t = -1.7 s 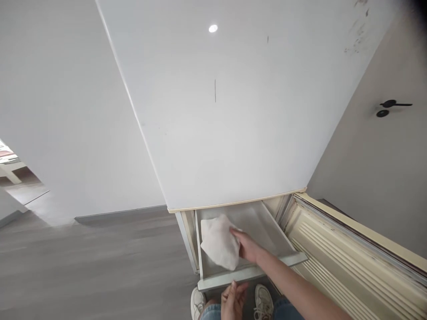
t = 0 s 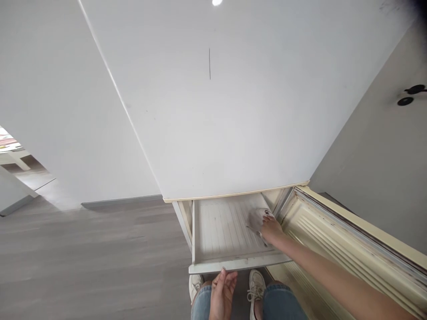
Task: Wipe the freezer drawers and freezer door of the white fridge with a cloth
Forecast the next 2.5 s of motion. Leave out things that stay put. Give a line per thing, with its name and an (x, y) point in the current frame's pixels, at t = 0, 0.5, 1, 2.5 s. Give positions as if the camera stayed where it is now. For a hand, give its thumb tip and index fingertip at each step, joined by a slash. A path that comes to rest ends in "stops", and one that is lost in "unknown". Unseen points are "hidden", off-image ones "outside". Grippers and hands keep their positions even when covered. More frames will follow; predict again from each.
white cleaning cloth: (258, 221) (257, 222) (240, 208) (248, 211)
left hand: (223, 270)/(227, 273) (223, 270)/(227, 272) (223, 269)/(227, 277) (224, 271)/(230, 282)
right hand: (265, 232)/(261, 236) (260, 209)/(257, 210) (240, 207)/(241, 200) (244, 217)/(243, 210)

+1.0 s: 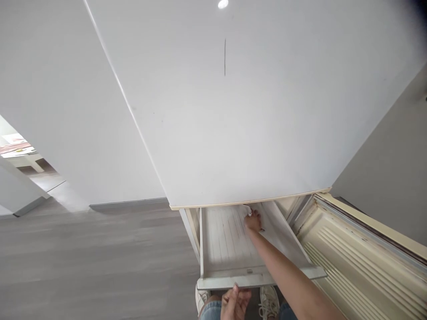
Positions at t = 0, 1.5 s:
white cleaning cloth: (250, 214) (258, 217)
right hand: (250, 213)/(251, 206) (254, 224)/(252, 216)

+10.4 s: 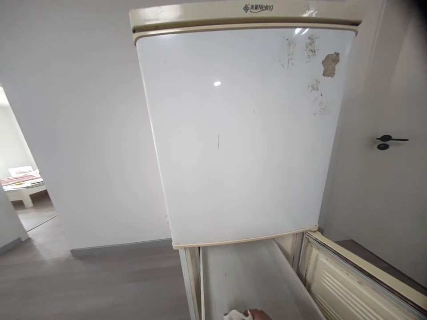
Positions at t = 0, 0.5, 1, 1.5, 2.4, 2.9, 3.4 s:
white cleaning cloth: hidden (285, 315) (280, 317) outside outside outside outside

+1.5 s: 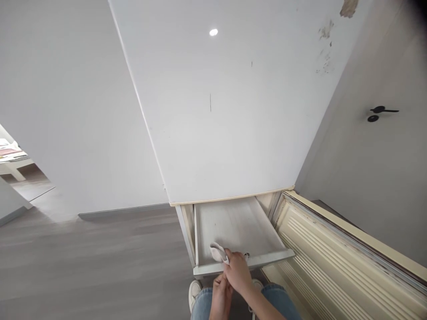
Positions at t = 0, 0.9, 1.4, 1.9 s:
white cleaning cloth: (220, 253) (213, 259) (239, 256) (265, 254)
left hand: (227, 271)/(231, 274) (222, 273)/(221, 264) (233, 274)/(234, 272) (231, 275)/(230, 274)
right hand: (228, 260)/(222, 257) (220, 284)/(206, 262) (247, 274)/(236, 255) (275, 270)/(260, 250)

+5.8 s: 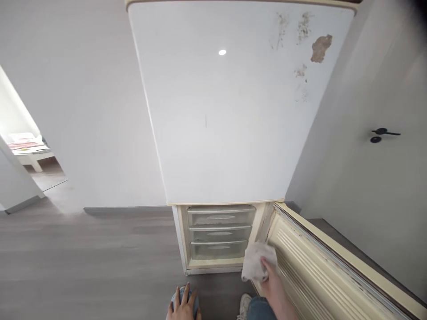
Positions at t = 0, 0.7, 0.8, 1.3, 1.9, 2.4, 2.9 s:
white cleaning cloth: (257, 261) (247, 217) (245, 218) (228, 221) (225, 222) (208, 225) (196, 222)
left hand: (198, 315)/(199, 292) (186, 314)/(192, 294) (185, 314)/(191, 295) (190, 310)/(193, 295) (190, 309)/(191, 295) (193, 309)/(195, 294) (186, 310)/(191, 294)
right hand: (261, 258)/(261, 255) (246, 213)/(248, 212) (241, 215)/(244, 213) (221, 220)/(222, 217) (216, 224)/(217, 220) (203, 230)/(203, 224) (200, 234)/(192, 218)

